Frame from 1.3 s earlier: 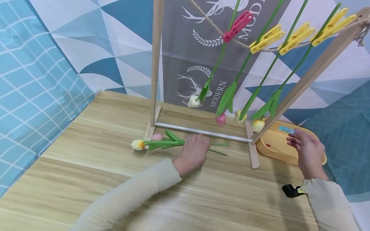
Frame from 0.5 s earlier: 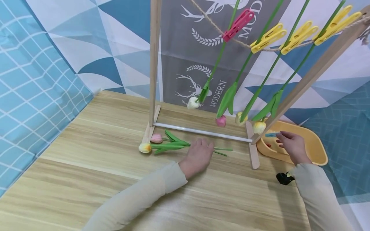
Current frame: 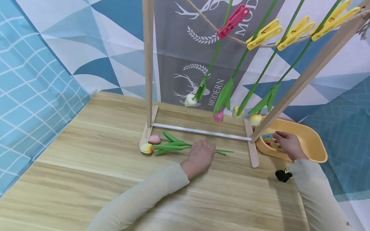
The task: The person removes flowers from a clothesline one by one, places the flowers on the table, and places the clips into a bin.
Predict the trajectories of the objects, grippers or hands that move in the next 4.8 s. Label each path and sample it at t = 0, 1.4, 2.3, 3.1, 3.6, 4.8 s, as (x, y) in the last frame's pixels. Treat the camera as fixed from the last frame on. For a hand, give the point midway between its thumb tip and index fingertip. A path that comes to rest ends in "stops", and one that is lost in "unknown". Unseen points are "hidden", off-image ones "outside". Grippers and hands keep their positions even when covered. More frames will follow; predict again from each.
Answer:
yellow tulip: (177, 148) (177, 150) (176, 160) (177, 165) stops
left hand: (210, 152) (206, 155) (204, 156) (194, 152) (186, 147) (178, 122)
right hand: (274, 132) (267, 139) (267, 137) (265, 130) (264, 136) (238, 123)

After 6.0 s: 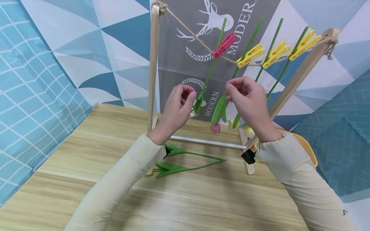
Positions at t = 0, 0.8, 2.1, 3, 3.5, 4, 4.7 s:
white tulip: (209, 77) (209, 77) (212, 70) stops
left hand: (191, 92) (203, 74) (211, 71) stops
right hand: (224, 84) (235, 35) (227, 33) (229, 35) (226, 39) (225, 42) (224, 44)

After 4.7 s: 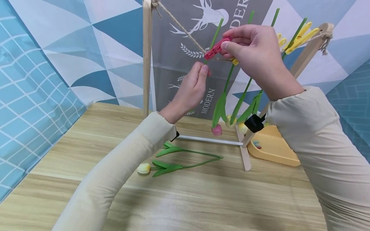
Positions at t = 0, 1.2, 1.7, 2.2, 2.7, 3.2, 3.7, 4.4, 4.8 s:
white tulip: (204, 67) (194, 65) (191, 74) (180, 105) (173, 132) (172, 147) (170, 159) (169, 176) (169, 178)
red clothespin: (217, 48) hidden hidden (245, 62) (256, 93) (256, 113) (257, 122) (257, 125) (256, 125)
left hand: (206, 70) (190, 72) (188, 81) (190, 103) (192, 129) (192, 147) (189, 161) (189, 178) (190, 180)

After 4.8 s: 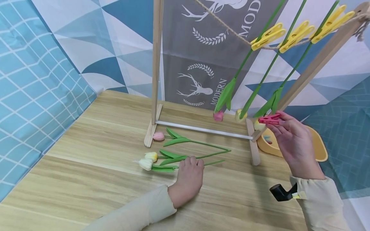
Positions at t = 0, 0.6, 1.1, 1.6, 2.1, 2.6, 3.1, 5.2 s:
red clothespin: (270, 119) (271, 120) (271, 120) (274, 120) (280, 124) (283, 129) (285, 133) hidden
left hand: (196, 172) (195, 167) (193, 168) (194, 168) (194, 167) (193, 166) stops
right hand: (277, 115) (279, 116) (280, 116) (283, 117) (292, 122) unknown

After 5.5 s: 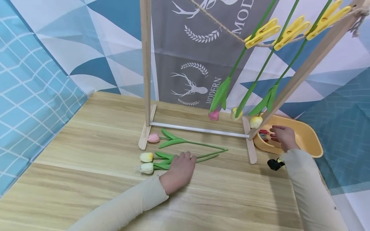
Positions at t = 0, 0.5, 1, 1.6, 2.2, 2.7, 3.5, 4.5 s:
left hand: (186, 167) (182, 161) (186, 141) (191, 117) (201, 94) (211, 77) (225, 58) (242, 49)
right hand: (271, 127) (275, 126) (274, 120) (266, 107) (265, 82) (276, 51) (276, 27) (270, 22)

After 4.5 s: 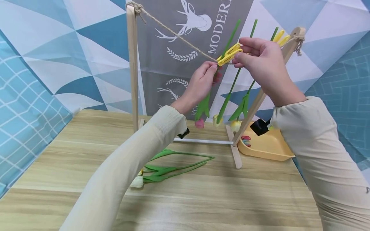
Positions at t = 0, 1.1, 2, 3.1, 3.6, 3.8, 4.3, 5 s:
pink tulip: (210, 87) (211, 91) (207, 88) (191, 96) (177, 118) (174, 124) (169, 134) (168, 145)
yellow clothespin: (230, 55) (230, 57) (232, 59) (256, 61) (266, 83) (269, 89) (268, 106) (266, 122)
left hand: (216, 66) (221, 69) (218, 73) (200, 94) (193, 117) (191, 121) (187, 135) (186, 149)
right hand: (235, 46) (233, 48) (237, 53) (265, 57) (275, 77) (277, 84) (275, 103) (272, 119)

